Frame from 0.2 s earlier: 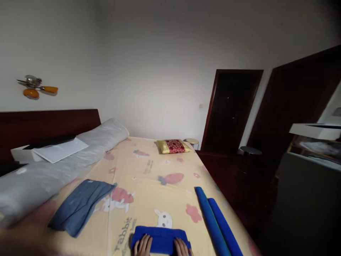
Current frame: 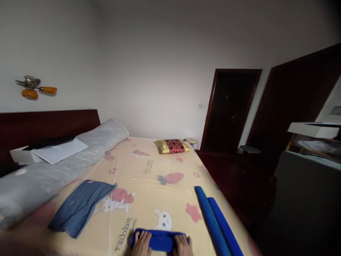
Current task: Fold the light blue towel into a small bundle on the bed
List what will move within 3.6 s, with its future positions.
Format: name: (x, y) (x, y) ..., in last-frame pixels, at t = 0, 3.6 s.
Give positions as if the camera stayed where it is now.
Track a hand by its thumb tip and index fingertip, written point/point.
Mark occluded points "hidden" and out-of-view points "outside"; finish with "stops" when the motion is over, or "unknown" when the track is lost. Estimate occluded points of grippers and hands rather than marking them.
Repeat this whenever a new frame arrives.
royal blue towel: (160, 240) (216, 222)
right hand: (177, 250)/(171, 237) (218, 244)/(228, 235)

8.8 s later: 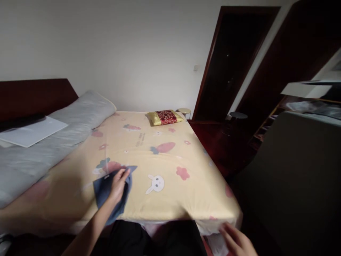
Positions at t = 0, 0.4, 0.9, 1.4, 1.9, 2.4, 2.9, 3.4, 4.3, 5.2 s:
light blue towel: (109, 192) (132, 202) (133, 197) (138, 201) (135, 202) (147, 192) (149, 187) (156, 189) (157, 195) (164, 208)
left hand: (131, 172)/(129, 174) (157, 215)/(156, 209) (149, 203)/(149, 201) (137, 181)/(135, 180) (123, 182)/(122, 184) (105, 178)/(108, 175) (101, 180)/(99, 178) (97, 186)/(90, 187) (67, 182)/(68, 181) (76, 179)/(77, 177)

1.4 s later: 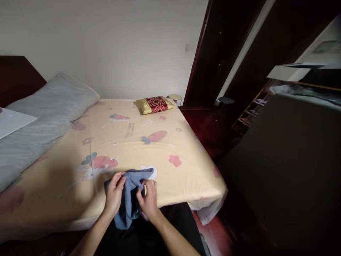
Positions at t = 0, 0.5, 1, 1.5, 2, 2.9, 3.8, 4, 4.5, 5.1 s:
light blue towel: (131, 196) (126, 198) (139, 187) (141, 181) (149, 183) (150, 190) (158, 199) (157, 193) (151, 166) (152, 202)
left hand: (127, 176)/(126, 174) (109, 182)/(108, 183) (89, 178)/(92, 174) (85, 180)/(82, 178) (80, 187)/(72, 190) (34, 191)/(38, 188) (48, 186)/(52, 182) (59, 180)/(65, 177) unknown
right hand: (141, 188)/(140, 186) (155, 173)/(150, 171) (192, 169)/(186, 163) (207, 163)/(206, 164) (234, 157)/(231, 157) (235, 162)/(233, 163) unknown

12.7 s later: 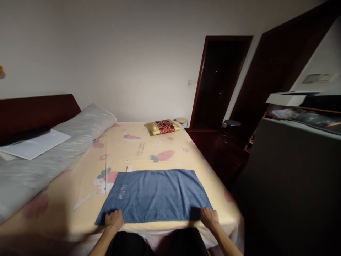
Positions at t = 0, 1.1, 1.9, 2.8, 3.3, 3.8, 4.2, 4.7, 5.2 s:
left hand: (121, 217)/(121, 217) (152, 184)/(153, 176) (151, 182)/(150, 176) (127, 178)/(123, 174) (144, 181)/(143, 175) (154, 185)/(156, 178) (128, 196)/(129, 187) (112, 208)/(111, 200) unknown
right hand: (204, 212)/(201, 214) (161, 182)/(164, 176) (161, 181)/(163, 175) (186, 178)/(188, 173) (174, 180)/(177, 174) (160, 185)/(161, 178) (190, 193)/(190, 185) (191, 199)/(194, 191) (198, 203)/(198, 194)

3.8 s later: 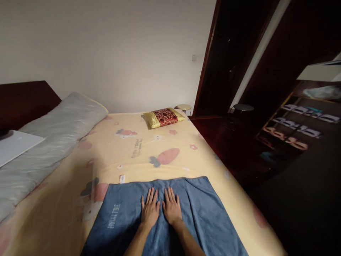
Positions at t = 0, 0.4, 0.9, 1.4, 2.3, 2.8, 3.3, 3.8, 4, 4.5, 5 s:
left hand: (155, 200)/(157, 188) (121, 218)/(122, 204) (101, 235)/(101, 221) unknown
right hand: (164, 199)/(164, 188) (203, 208)/(202, 195) (205, 217)/(207, 203) (215, 223)/(214, 208) (204, 220)/(203, 206) (178, 209)/(177, 196) (188, 206)/(186, 194) (193, 191)/(191, 180) (205, 191)/(204, 181) (207, 177)/(207, 177) (178, 188)/(176, 179)

